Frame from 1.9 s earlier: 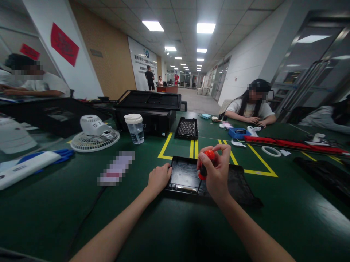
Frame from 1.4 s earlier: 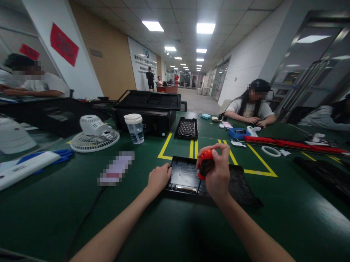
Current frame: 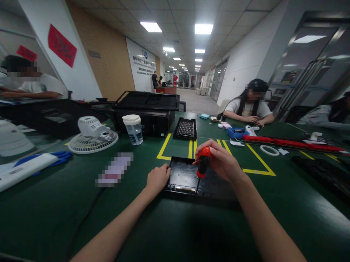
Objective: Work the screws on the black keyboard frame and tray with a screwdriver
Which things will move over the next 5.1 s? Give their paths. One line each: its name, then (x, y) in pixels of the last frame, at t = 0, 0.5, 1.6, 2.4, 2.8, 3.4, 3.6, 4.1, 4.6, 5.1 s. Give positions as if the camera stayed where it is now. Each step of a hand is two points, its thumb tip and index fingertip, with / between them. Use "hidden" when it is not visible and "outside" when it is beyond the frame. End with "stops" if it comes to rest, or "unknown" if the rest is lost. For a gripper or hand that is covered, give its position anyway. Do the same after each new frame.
right hand: (211, 149)/(203, 150) (212, 150)/(206, 149) (208, 151)/(208, 154) (208, 149)/(210, 153) (207, 149)/(209, 153) (206, 149)/(210, 155) (205, 150)/(211, 156) (206, 149)/(211, 156) (203, 148)/(208, 151) (203, 151)/(195, 150)

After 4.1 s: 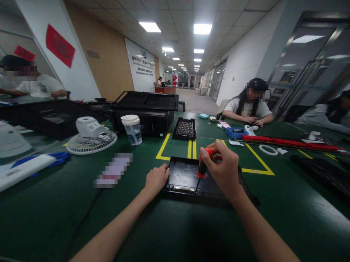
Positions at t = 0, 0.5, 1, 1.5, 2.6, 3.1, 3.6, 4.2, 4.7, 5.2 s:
right hand: (203, 150)/(209, 156) (201, 149)/(206, 152) (200, 151)/(193, 150) (200, 153)/(198, 156) (208, 149)/(205, 150) (209, 149)/(208, 150) (209, 149)/(210, 150) (210, 149)/(212, 152) (209, 150)/(212, 155) (206, 150)/(211, 156)

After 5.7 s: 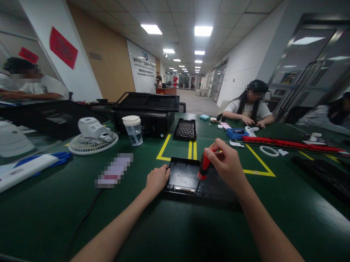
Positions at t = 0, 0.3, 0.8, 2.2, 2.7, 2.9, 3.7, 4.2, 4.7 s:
right hand: (205, 150)/(211, 156) (205, 149)/(212, 155) (205, 149)/(213, 156) (204, 149)/(211, 155) (199, 151)/(193, 153) (200, 149)/(192, 149) (206, 149)/(203, 158) (208, 149)/(202, 152) (210, 149)/(204, 152)

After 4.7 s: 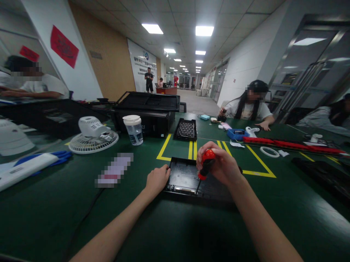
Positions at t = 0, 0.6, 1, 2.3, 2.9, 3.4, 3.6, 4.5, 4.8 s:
right hand: (212, 150)/(206, 153) (213, 149)/(208, 152) (212, 150)/(208, 152) (211, 150)/(211, 153) (211, 150)/(214, 154) (210, 150)/(215, 155) (210, 149)/(216, 155) stops

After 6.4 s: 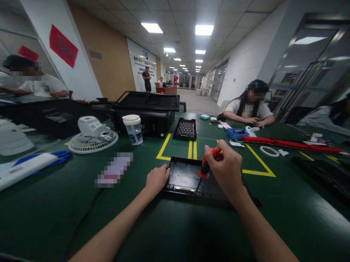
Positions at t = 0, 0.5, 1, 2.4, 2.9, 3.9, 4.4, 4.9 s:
right hand: (207, 147)/(217, 157) (205, 148)/(206, 148) (202, 153)/(200, 158) (208, 151)/(201, 155) (208, 150)/(202, 154) (205, 149)/(202, 151) (205, 150)/(204, 151) (205, 150)/(206, 153)

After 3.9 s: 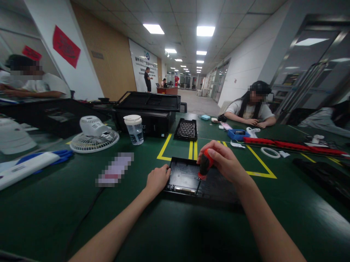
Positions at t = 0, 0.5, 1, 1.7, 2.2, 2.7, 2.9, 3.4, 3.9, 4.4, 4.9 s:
right hand: (208, 150)/(204, 152) (208, 151)/(206, 152) (207, 150)/(208, 154) (207, 149)/(212, 154) (208, 149)/(215, 156) (210, 148)/(219, 157) (210, 148)/(220, 158) (210, 148)/(221, 159) (211, 149)/(222, 160) (212, 149)/(223, 160) (210, 149)/(206, 151)

